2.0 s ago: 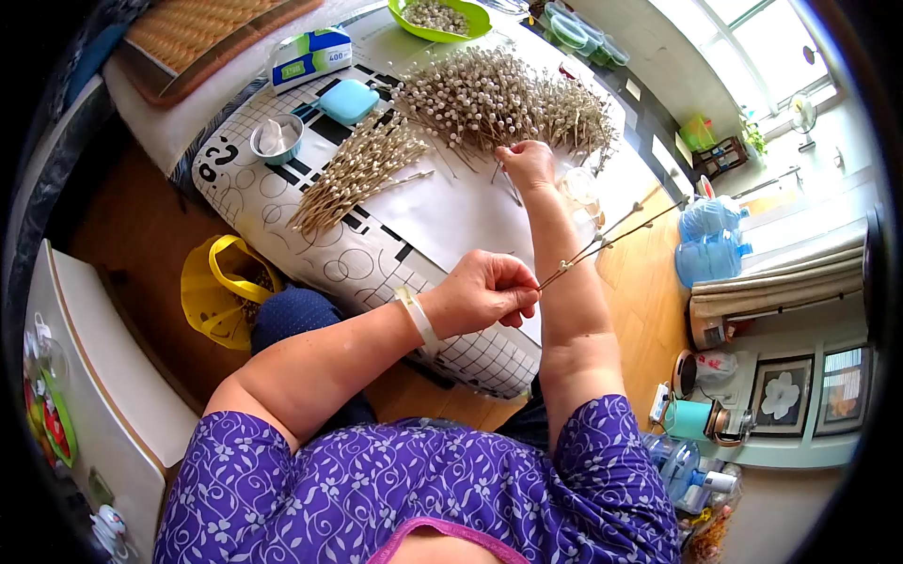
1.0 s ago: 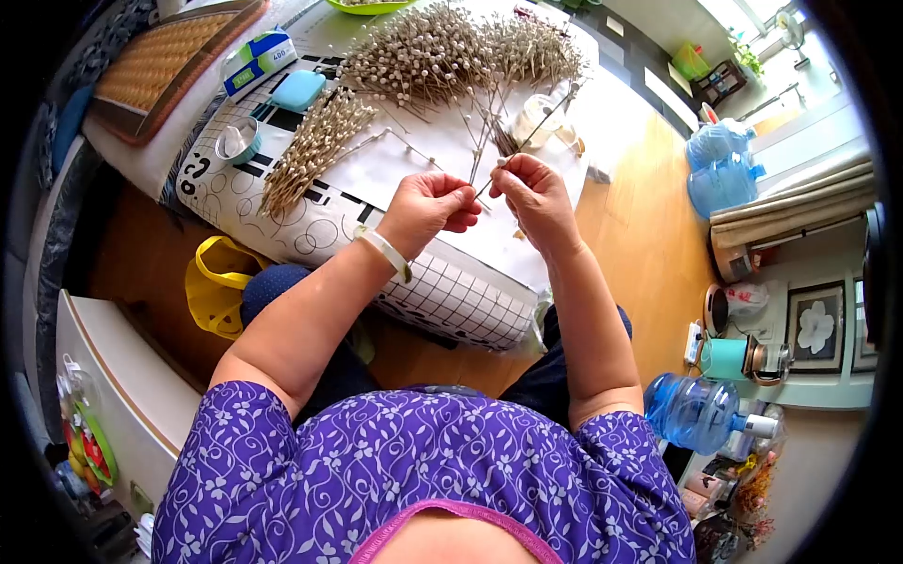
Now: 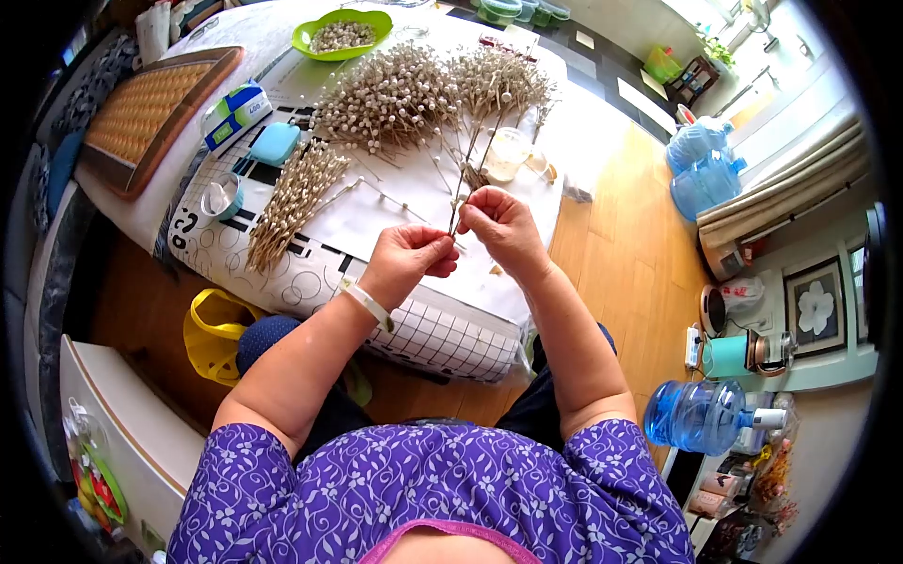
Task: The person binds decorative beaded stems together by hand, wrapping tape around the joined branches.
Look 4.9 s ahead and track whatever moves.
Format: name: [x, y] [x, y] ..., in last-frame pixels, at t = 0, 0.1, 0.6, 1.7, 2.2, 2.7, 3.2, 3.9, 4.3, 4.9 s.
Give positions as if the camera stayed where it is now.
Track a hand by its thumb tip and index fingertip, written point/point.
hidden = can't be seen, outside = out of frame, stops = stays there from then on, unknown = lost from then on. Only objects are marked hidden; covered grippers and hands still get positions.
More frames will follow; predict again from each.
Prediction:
bunch of beaded stems: [470, 169] [462, 173] [425, 188] [436, 141] [434, 137] [434, 147] [435, 157] [431, 156] [434, 155] [427, 142]
strip of tan floral tape: hidden hidden hidden [536, 161] [530, 142] hidden hidden hidden hidden [447, 218]
left hand: [448, 237]/[453, 238] [447, 237]/[452, 240] [414, 233]/[419, 232] [433, 208]/[436, 210] [430, 205]/[434, 208] unknown
right hand: [463, 209]/[465, 212] [463, 208]/[462, 210] [428, 222]/[437, 221] [536, 172]/[542, 170] [544, 134]/[545, 135] [521, 140]/[520, 140] [487, 200]/[487, 201] [482, 201]/[481, 201] [484, 202]/[482, 203] [454, 226]/[457, 226]

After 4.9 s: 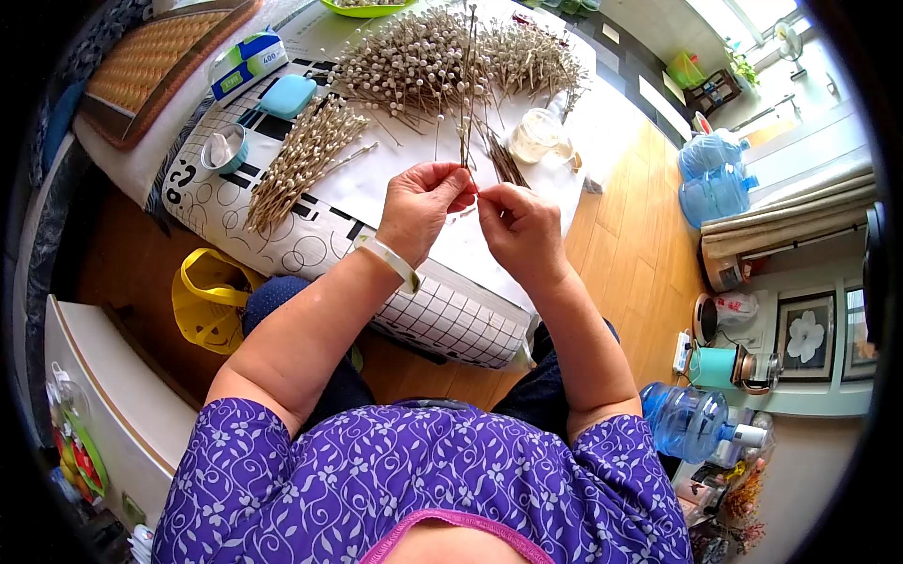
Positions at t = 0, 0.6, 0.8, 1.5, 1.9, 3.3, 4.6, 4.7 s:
bunch of beaded stems: [467, 110] [463, 102] [485, 119] [536, 148] [545, 150] [516, 166] [532, 152] [530, 149]
strip of tan floral tape: [480, 195] [463, 195] [458, 204] [520, 231] [518, 233] [519, 243] [521, 251] [513, 242]
left hand: [464, 169]/[470, 174] [460, 167]/[465, 167] [462, 170]/[468, 173] [486, 195]/[486, 201] [484, 199]/[488, 205] [487, 206]/[487, 210] [492, 197]/[493, 200] [490, 194]/[491, 199]
right hand: [486, 204]/[489, 205] [473, 204]/[481, 213] [464, 206]/[475, 203] [504, 183]/[497, 176] [505, 183]/[503, 184] [540, 214]/[516, 189] [497, 213]/[493, 211] [496, 207]/[491, 207]

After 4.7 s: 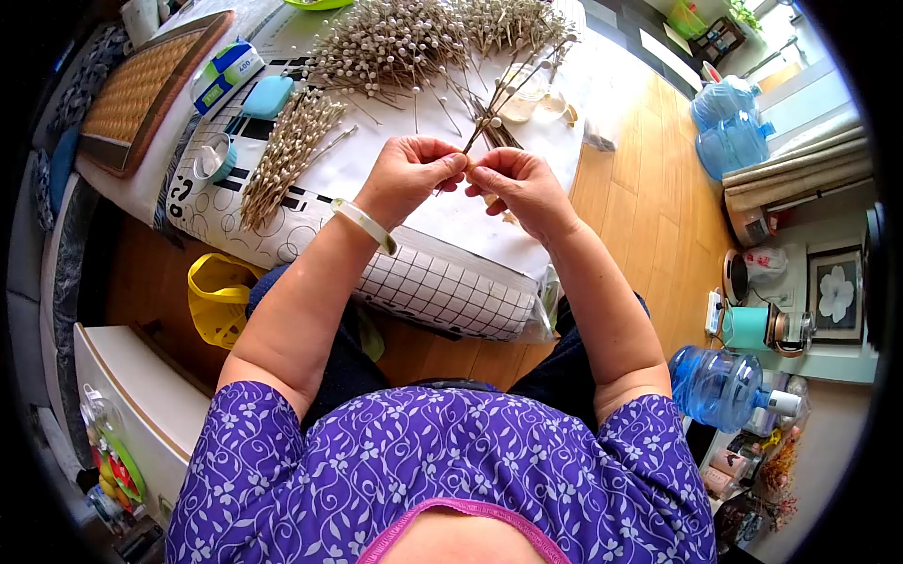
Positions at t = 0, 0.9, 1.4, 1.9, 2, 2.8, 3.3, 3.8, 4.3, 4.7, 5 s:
bunch of beaded stems: [499, 103] [493, 101] [516, 110] [519, 116] [523, 120] [532, 117] [509, 106] [501, 109] [504, 105] [503, 106] [509, 112]
strip of tan floral tape: [497, 204] [459, 168] [509, 208] [514, 211] [514, 211] [508, 204] [501, 203] [498, 204] [501, 204] [514, 212] [504, 207]
right hand: [472, 169]/[469, 171] [472, 176]/[466, 171] [479, 161]/[475, 163] [479, 167]/[478, 168] [479, 167]/[477, 169] [487, 148]/[472, 155] [478, 149]/[466, 152] [474, 150]/[468, 155] [476, 149]/[469, 152] [479, 151]/[475, 157] [477, 156]/[473, 161]

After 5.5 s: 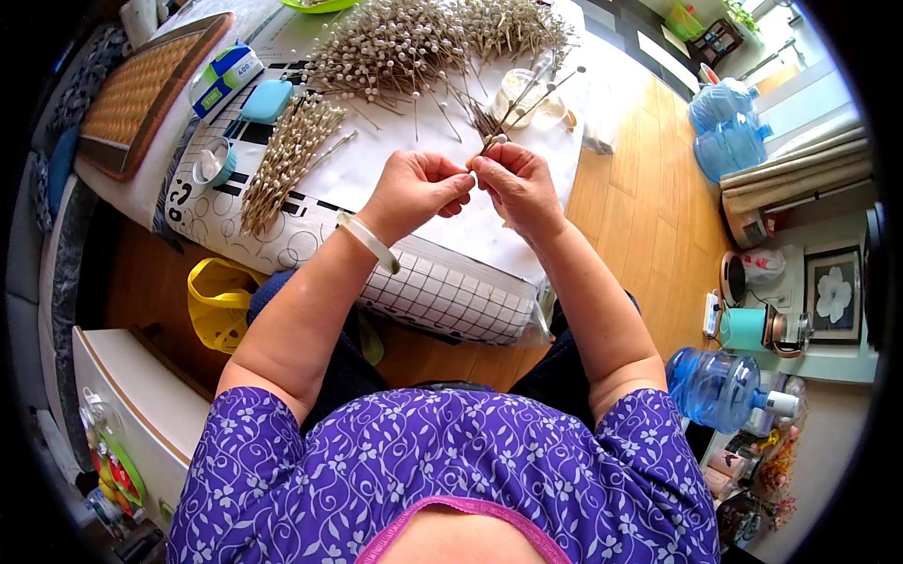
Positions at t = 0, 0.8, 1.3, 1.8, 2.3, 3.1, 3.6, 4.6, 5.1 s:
bunch of beaded stems: [511, 118] [499, 116] [502, 115] [497, 119] [497, 118] [455, 140] [449, 133] [457, 130] [470, 134]
strip of tan floral tape: [499, 210] [504, 210] [506, 210] [510, 213] [520, 222] hidden hidden hidden [505, 231]
right hand: [476, 163]/[476, 168] [476, 165]/[471, 171] [477, 162]/[475, 172] [476, 164]/[473, 173] [474, 168]/[475, 176] [450, 190]/[453, 193] [449, 185]/[452, 192] [461, 180]/[458, 184] [476, 169]/[474, 171]

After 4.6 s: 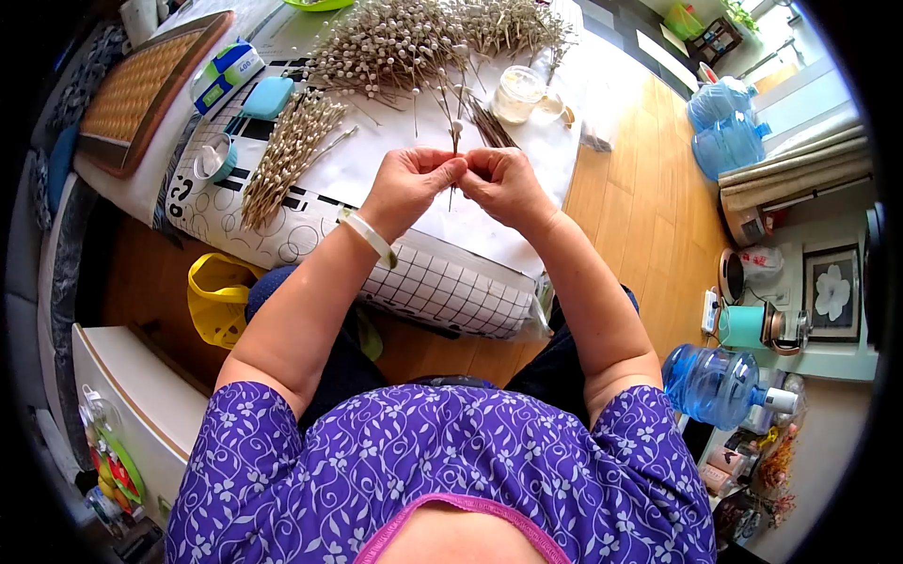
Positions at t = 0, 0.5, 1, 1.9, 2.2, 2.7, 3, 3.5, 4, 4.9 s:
bunch of beaded stems: [456, 124] [469, 128] [496, 122] [494, 120] [481, 113] [458, 112] [456, 127] [493, 116] [470, 108] [413, 100]
strip of tan floral tape: hidden [503, 223] [499, 219] [500, 221] [504, 215] [452, 184] [484, 209] [449, 232] [437, 238] [426, 231]
left hand: [463, 160]/[467, 162] [466, 172]/[469, 177] [467, 176]/[475, 183] [460, 173]/[467, 182] [461, 170]/[468, 177] [447, 167]/[450, 170] [437, 177]/[444, 183] [430, 209]/[435, 209] [417, 210]/[421, 208] [390, 191]/[397, 185]
right hand: [460, 174]/[457, 177] [475, 162]/[472, 165] [478, 145]/[475, 157] [473, 151]/[468, 162] [473, 150]/[460, 162] [454, 185]/[463, 197] [471, 200]/[473, 211] [365, 93]/[373, 91] [377, 99]/[381, 100] [412, 155]/[412, 153]

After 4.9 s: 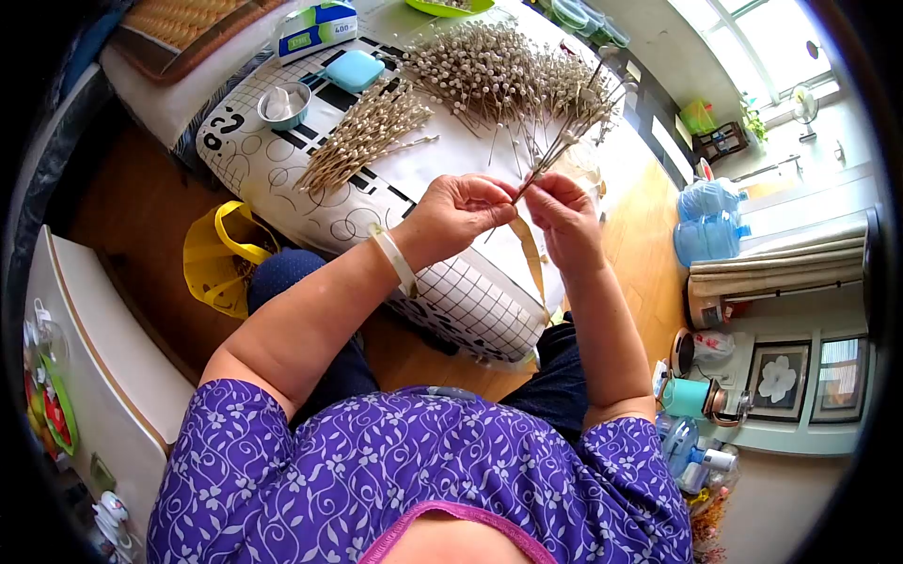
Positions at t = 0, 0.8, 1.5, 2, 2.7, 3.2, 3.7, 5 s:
bunch of beaded stems: [556, 149] [562, 135] [543, 143] [572, 140] [535, 131] [563, 145] [565, 187] [608, 197]
strip of tan floral tape: [531, 254] [524, 255] [521, 257] [498, 240] [535, 260] [543, 265] [549, 268] [542, 262]
single beaded stem: hidden hidden [395, 142] [458, 145] [573, 160] [603, 146] [585, 141] [571, 137]
right hand: [534, 190]/[533, 188] [511, 170]/[504, 180] [511, 154]/[492, 151] [401, 147]/[404, 144] [618, 147]/[610, 124] [604, 139]/[604, 128] [592, 143]/[590, 126] [539, 191]/[533, 197]

